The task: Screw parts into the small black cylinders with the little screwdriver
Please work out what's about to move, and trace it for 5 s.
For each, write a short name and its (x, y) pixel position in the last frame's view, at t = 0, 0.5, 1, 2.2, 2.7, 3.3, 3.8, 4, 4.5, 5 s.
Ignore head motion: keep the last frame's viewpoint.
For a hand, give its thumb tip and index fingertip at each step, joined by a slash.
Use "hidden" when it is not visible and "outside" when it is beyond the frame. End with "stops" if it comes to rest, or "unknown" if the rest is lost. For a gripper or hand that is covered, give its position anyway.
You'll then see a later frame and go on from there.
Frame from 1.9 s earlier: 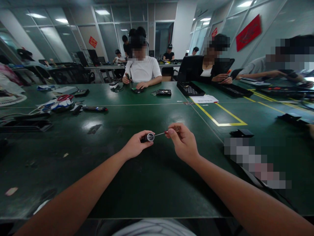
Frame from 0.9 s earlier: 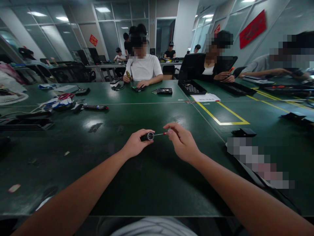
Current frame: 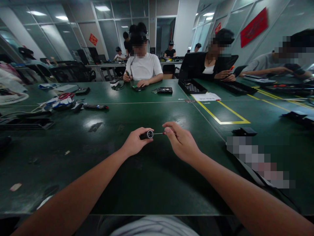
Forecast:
small red-handled screwdriver: (164, 133) (164, 133) (165, 133) (167, 127) (161, 134) (162, 131) (164, 131) (166, 129) (165, 132) (165, 132)
right hand: (166, 129)/(162, 127) (166, 134)/(160, 125) (166, 132)/(160, 125) (174, 119)/(171, 123) (162, 135)/(160, 133) (165, 130)/(163, 129) (166, 129)/(164, 129) (170, 127)/(168, 127) (168, 130)/(166, 130) (168, 130)/(166, 129)

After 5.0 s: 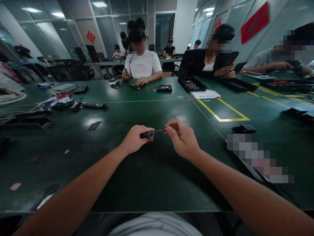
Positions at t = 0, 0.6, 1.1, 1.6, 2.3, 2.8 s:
small black cylinder with silver rim: (149, 135) (149, 135) (149, 133) (144, 127) (147, 137) (142, 134)
left hand: (152, 140)/(155, 130) (152, 140)/(156, 131) (152, 139)/(154, 130) (148, 130)/(147, 121) (149, 140)/(151, 136) (147, 135)/(147, 139)

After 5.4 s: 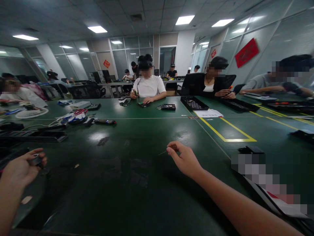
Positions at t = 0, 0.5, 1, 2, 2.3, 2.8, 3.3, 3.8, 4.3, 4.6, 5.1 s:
small red-handled screwdriver: (166, 151) (166, 151) (166, 151) (175, 143) (175, 146) (170, 146) (169, 147) (169, 147) (169, 147) (169, 148) (170, 149)
small black cylinder with silver rim: (36, 161) (35, 161) (43, 157) (153, 145) (154, 147) (155, 148) stops
left hand: (40, 159)/(41, 153) (38, 159)/(41, 152) (47, 156)/(49, 146) (160, 150)/(160, 142) (159, 152)/(159, 144) (158, 154)/(160, 144) (159, 154)/(159, 144) (159, 154)/(159, 145) (159, 153)/(160, 144) (159, 154)/(160, 145) (160, 155)/(161, 146)
right hand: (168, 148)/(167, 149) (167, 149)/(166, 150) (167, 149)/(166, 150) (172, 143)/(172, 146) (178, 141)/(177, 143) (172, 147)/(169, 145) (174, 146)/(170, 141) (172, 147)/(170, 141) (173, 146)/(171, 141) (172, 146)/(168, 147) (172, 146)/(168, 143)

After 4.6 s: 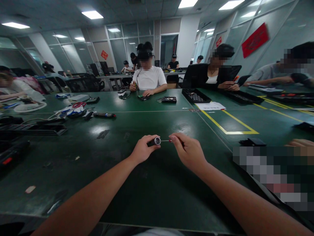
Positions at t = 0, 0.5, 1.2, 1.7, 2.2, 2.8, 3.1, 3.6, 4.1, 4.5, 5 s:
small red-handled screwdriver: (170, 140) (171, 141) (171, 141) (170, 141) (169, 138) (174, 136) (174, 136) (173, 137) (173, 139) (174, 137) (175, 136)
right hand: (172, 137)/(169, 139) (172, 138)/(168, 135) (174, 138)/(170, 133) (173, 138)/(170, 135) (171, 138)/(171, 136) (180, 128)/(177, 133) (180, 130)/(177, 133) (178, 132)/(175, 135) (177, 135)/(172, 135) (180, 128)/(177, 133) (181, 129)/(178, 132)

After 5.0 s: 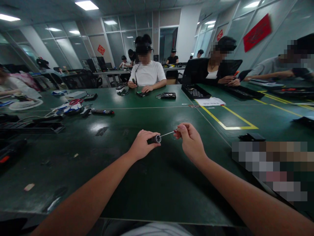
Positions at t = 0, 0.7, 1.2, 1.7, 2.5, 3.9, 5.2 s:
right hand: (180, 125)/(177, 128) (176, 128)/(172, 134) (173, 132)/(169, 129) (172, 132)/(171, 131) (178, 126)/(176, 129) (176, 128)/(174, 130) (182, 126)/(179, 128)

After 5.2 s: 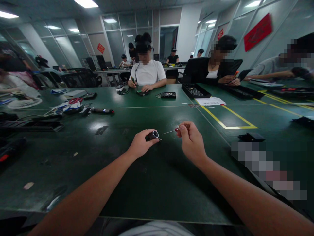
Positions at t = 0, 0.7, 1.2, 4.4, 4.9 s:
small red-handled screwdriver: (175, 130) (176, 130) (174, 131) (170, 135) (172, 136)
small black cylinder with silver rim: hidden hidden hidden (73, 134) (149, 132)
left hand: (158, 140)/(157, 131) (160, 137)/(158, 135) (162, 143)/(162, 141) (82, 132)/(82, 125) (149, 133)/(154, 128)
right hand: (182, 125)/(179, 127) (181, 125)/(178, 128) (179, 126)/(176, 129) (173, 130)/(170, 133) (174, 128)/(172, 134)

